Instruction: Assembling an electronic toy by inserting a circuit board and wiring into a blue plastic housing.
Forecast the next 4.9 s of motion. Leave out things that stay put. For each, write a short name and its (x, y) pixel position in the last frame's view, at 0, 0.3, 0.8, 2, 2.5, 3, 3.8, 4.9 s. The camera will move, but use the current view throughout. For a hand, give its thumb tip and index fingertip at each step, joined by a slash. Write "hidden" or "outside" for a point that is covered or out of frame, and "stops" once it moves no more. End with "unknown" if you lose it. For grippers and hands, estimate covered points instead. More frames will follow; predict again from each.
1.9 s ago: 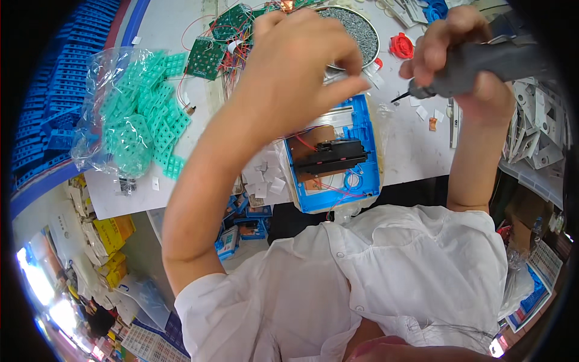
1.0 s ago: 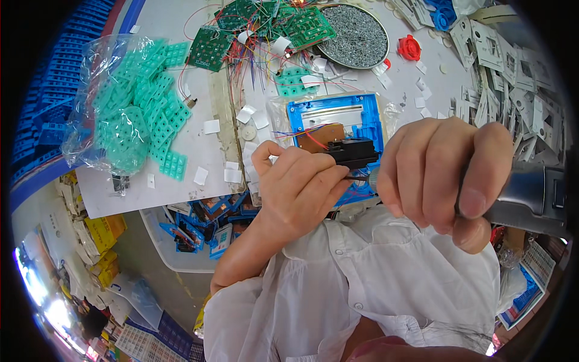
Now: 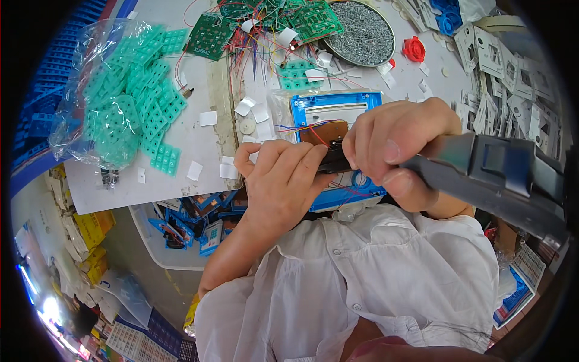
gray electric screwdriver: (470, 172) (460, 169) (461, 137) (538, 97) (538, 97) (538, 97) (512, 66) (520, 108)
black plastic mechanism: (334, 159) (331, 160) (333, 159) (348, 115) (342, 110) (341, 107) (372, 102) (375, 100)
left hand: (325, 177)/(320, 149) (326, 176)/(321, 150) (325, 170)/(321, 146) (307, 150)/(314, 141) (307, 147)/(313, 138) (307, 153)/(309, 143) (358, 40)/(354, 35) (359, 122)/(358, 95)
right hand: (375, 190)/(389, 150) (353, 181)/(371, 152) (362, 174)/(364, 108) (373, 132)/(355, 97) (368, 120)/(348, 89) (380, 134)/(367, 96) (484, 50)/(476, 21) (486, 131)/(468, 66)

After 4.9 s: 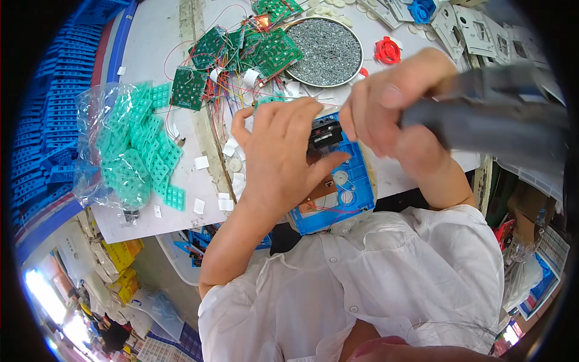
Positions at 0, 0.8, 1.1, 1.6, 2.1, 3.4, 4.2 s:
gray electric screwdriver: (475, 116) (416, 59) hidden hidden hidden hidden hidden
blue housing with brown circuit board: (330, 176) (330, 176) (289, 206) (225, 263) hidden hidden hidden
black plastic mechanism: (323, 135) (324, 137) (264, 207) hidden hidden hidden hidden
blue plastic dial: hidden hidden hidden hidden hidden (345, 184) (334, 172)
left hand: (331, 147)/(322, 123) (326, 146)/(322, 113) (269, 206)/(262, 172) (217, 256)/(199, 236) (329, 164)/(339, 142) (329, 202)/(320, 194) (335, 219)/(335, 191)
right hand: (413, 165)/(387, 85) (328, 117)/(329, 81) unknown

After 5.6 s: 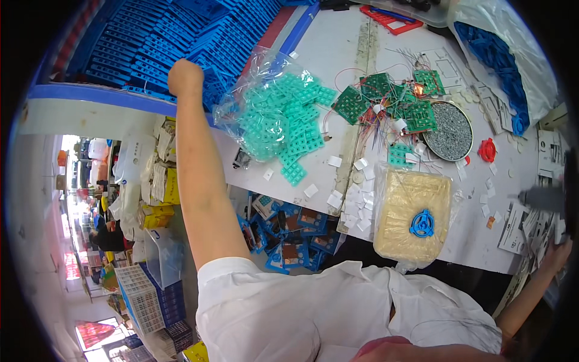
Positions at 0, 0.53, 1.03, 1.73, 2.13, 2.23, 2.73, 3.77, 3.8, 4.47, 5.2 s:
blue housing frame with keypad holes: hidden (199, 74) (328, 117) (392, 151) (403, 180) (401, 182) (398, 186) (391, 191) (391, 191) (386, 194) (403, 189)
white printed faceplate: hidden (557, 240) (463, 169) (383, 197) (391, 210) (388, 211) (387, 213) (378, 215) (378, 215) (379, 207) (399, 210)
left hand: (194, 69)/(191, 70) (208, 70)/(196, 79) (299, 142)/(304, 124) (346, 194)/(356, 172) (347, 196)/(358, 183) (347, 195)/(357, 182) (352, 200)/(354, 181) (343, 208)/(345, 191) (342, 209)/(343, 191) (339, 195)/(341, 177) (346, 198)/(344, 170)

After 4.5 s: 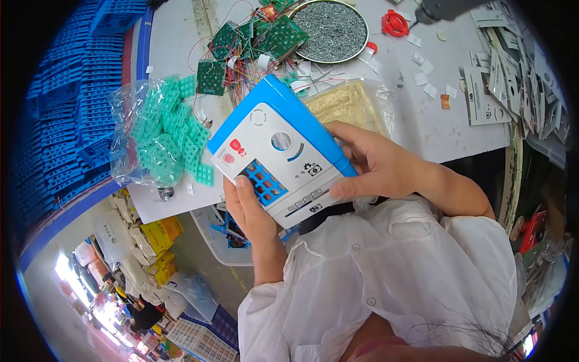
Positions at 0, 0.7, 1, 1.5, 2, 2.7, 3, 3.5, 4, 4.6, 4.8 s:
blue housing frame with keypad holes: (282, 145) (294, 129) (311, 149) (334, 144) (335, 143) stops
white printed faceplate: (279, 165) (301, 156) (301, 150) (329, 146) (324, 121) stops
small white disc: hidden hidden hidden hidden hidden hidden hidden (368, 195) (366, 167) (385, 154) (386, 157)
left hand: (238, 175)/(237, 153) (244, 176)/(230, 147) (247, 158)/(244, 113) (312, 180)/(278, 145) (338, 189)/(336, 150) (342, 196)/(341, 157) (353, 194)/(350, 158) (369, 200)/(364, 204) (352, 184)/(348, 173) (356, 171)/(355, 152) (361, 175)/(354, 149)
right hand: (334, 194)/(307, 141) (356, 173)/(335, 145) (367, 112)/(347, 85) (370, 159)/(361, 115) (367, 156)/(362, 127) outside (448, 23)/(447, 17) (381, 200)/(375, 187) (375, 166)/(383, 162) (393, 151)/(401, 149) (394, 153)/(402, 151)

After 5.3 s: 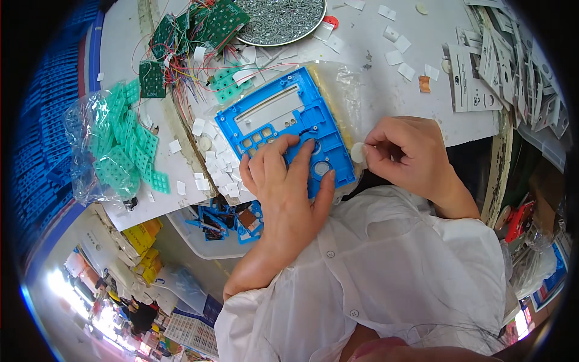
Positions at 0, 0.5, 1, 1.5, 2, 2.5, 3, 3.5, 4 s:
blue plastic dial: (310, 147) (310, 147) (310, 147) (310, 147) (310, 147) (310, 147) (309, 146) (505, 160) (522, 163)
blue housing frame with keypad holes: (286, 136) (286, 137) (285, 136) (285, 136) (287, 139) (243, 143) (219, 173) (215, 166) (282, 142)
white printed faceplate: (271, 114) (272, 115) (271, 114) (272, 113) (275, 114) (233, 148) (211, 178) (208, 166) (275, 145)
small white disc: (357, 153) (354, 158) (347, 151) (342, 149) (350, 147) (366, 105) stops
left hand: (328, 175)/(310, 144) (328, 178)/(314, 147) (326, 176)/(311, 145) (329, 177)/(316, 149) (254, 158)/(238, 166) (196, 174)/(204, 198) (187, 202)/(197, 219) (187, 193)/(196, 207) (239, 161)/(236, 181)
right hand: (369, 149)/(379, 147) (364, 153)/(374, 150) (360, 146)/(367, 143) (353, 144)/(360, 142) (357, 145)/(367, 143) (375, 100)/(380, 98) (315, 128)/(319, 122) (510, 157)/(512, 156) (526, 157)/(530, 157)

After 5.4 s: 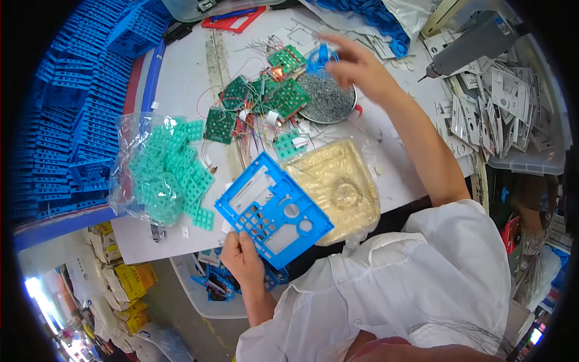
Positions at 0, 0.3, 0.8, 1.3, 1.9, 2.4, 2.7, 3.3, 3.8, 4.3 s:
blue housing frame with keypad holes: (273, 210) (273, 213) (272, 216) (284, 213) (303, 201) (328, 196) (327, 198) (334, 201) (331, 191) (332, 187)
white printed faceplate: (267, 214) (267, 214) (267, 218) (278, 216) (297, 203) (323, 198) (323, 201) (330, 204) (326, 193) (322, 170)
blue plastic dial: (321, 61) (358, 188) (353, 196) (347, 194) (358, 193) stops
left hand: (242, 230)/(245, 247) (240, 232)/(244, 251) (239, 237)/(245, 255) (249, 234)/(252, 252) (267, 217)/(263, 236) (293, 209)/(288, 228) (297, 211)/(289, 229) (303, 214)/(294, 231) (300, 207)/(291, 224) (331, 217)/(334, 195)
right hand: (329, 68)/(320, 46) (362, 185)/(364, 172) (359, 190)/(365, 180) (351, 184)/(359, 182) (412, 119)/(410, 112) (407, 122)/(406, 117) (428, 134)/(427, 126) (373, 205)/(366, 171) (366, 192)/(357, 153) (362, 190)/(352, 160)

